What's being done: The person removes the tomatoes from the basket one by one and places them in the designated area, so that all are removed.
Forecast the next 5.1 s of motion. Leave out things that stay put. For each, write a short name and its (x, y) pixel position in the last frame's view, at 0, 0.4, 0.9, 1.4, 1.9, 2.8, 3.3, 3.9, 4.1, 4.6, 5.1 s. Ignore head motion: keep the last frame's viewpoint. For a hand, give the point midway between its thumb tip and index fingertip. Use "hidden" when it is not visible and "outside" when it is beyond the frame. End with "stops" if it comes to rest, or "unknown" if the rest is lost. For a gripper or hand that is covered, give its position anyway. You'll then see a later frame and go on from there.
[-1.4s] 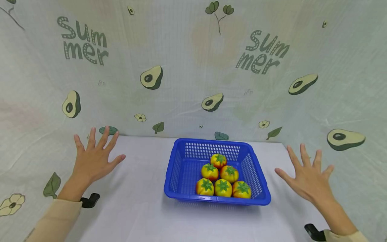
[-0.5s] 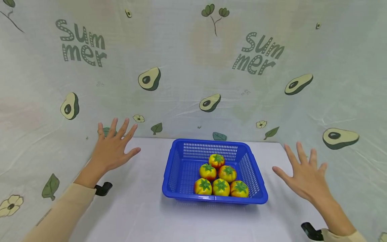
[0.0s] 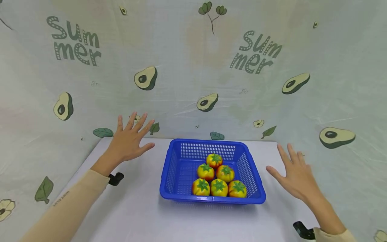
left hand: (152, 133) (168, 129) (184, 130) (201, 134) (210, 147) (216, 159) (218, 161) stops
right hand: (277, 158) (270, 160) (268, 162) (265, 163) (261, 165) (258, 171) stops

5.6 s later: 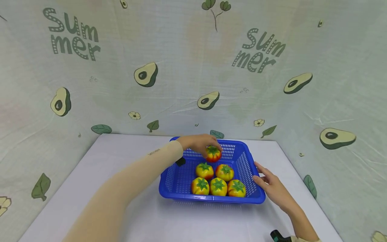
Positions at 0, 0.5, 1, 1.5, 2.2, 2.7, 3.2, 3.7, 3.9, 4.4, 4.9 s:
yellow-red tomato: (212, 154) (204, 148) (192, 139) (174, 136) (151, 142) (147, 149) (146, 152) (148, 154) stops
left hand: (216, 156) (208, 151) (195, 141) (176, 137) (152, 144) (148, 150) (147, 154) (148, 154) stops

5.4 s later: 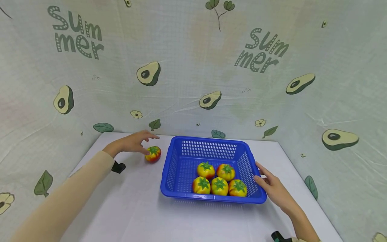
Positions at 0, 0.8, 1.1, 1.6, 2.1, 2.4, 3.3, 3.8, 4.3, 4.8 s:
yellow-red tomato: (206, 170) (206, 170) (206, 170) (206, 170) (206, 170) (206, 170) (207, 170) (203, 160) (194, 148) (180, 142)
left hand: (154, 147) (179, 141) (195, 145) (209, 155) (212, 164) (211, 171) (210, 173) (206, 162) (196, 149) (182, 142)

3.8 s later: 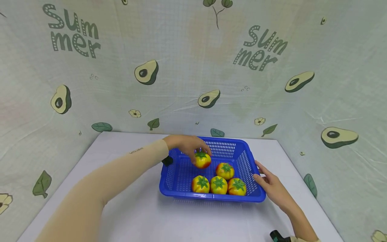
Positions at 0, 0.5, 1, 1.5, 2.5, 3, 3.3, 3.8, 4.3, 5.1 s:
yellow-red tomato: (202, 159) (192, 147) (178, 141) (161, 137) (137, 141) (132, 147) (132, 149) (134, 153) stops
left hand: (205, 161) (195, 149) (180, 142) (162, 138) (138, 141) (132, 148) (132, 150) (134, 153) (135, 153) (133, 150)

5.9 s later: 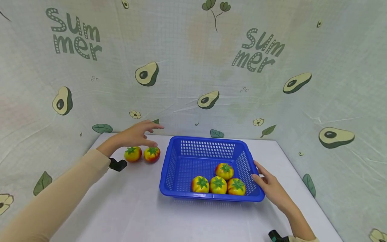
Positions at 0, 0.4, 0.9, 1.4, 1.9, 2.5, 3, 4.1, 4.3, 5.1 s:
yellow-red tomato: (224, 171) (224, 171) (224, 171) (224, 171) (224, 171) (224, 171) (226, 172) (204, 148) (196, 143) (160, 133)
left hand: (159, 138) (183, 139) (213, 147) (228, 158) (230, 167) (229, 173) (230, 174) (207, 149) (198, 144) (160, 132)

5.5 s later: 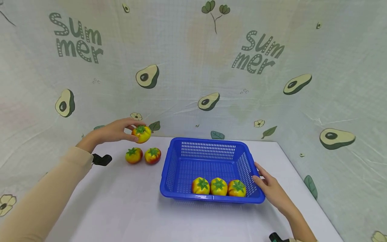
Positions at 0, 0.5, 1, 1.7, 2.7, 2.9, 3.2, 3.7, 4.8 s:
yellow-red tomato: (141, 134) (124, 139) (114, 147) (112, 156) stops
left hand: (141, 133) (123, 139) (112, 147) (110, 155) (109, 150) (114, 144) (128, 139) (155, 141) (201, 179)

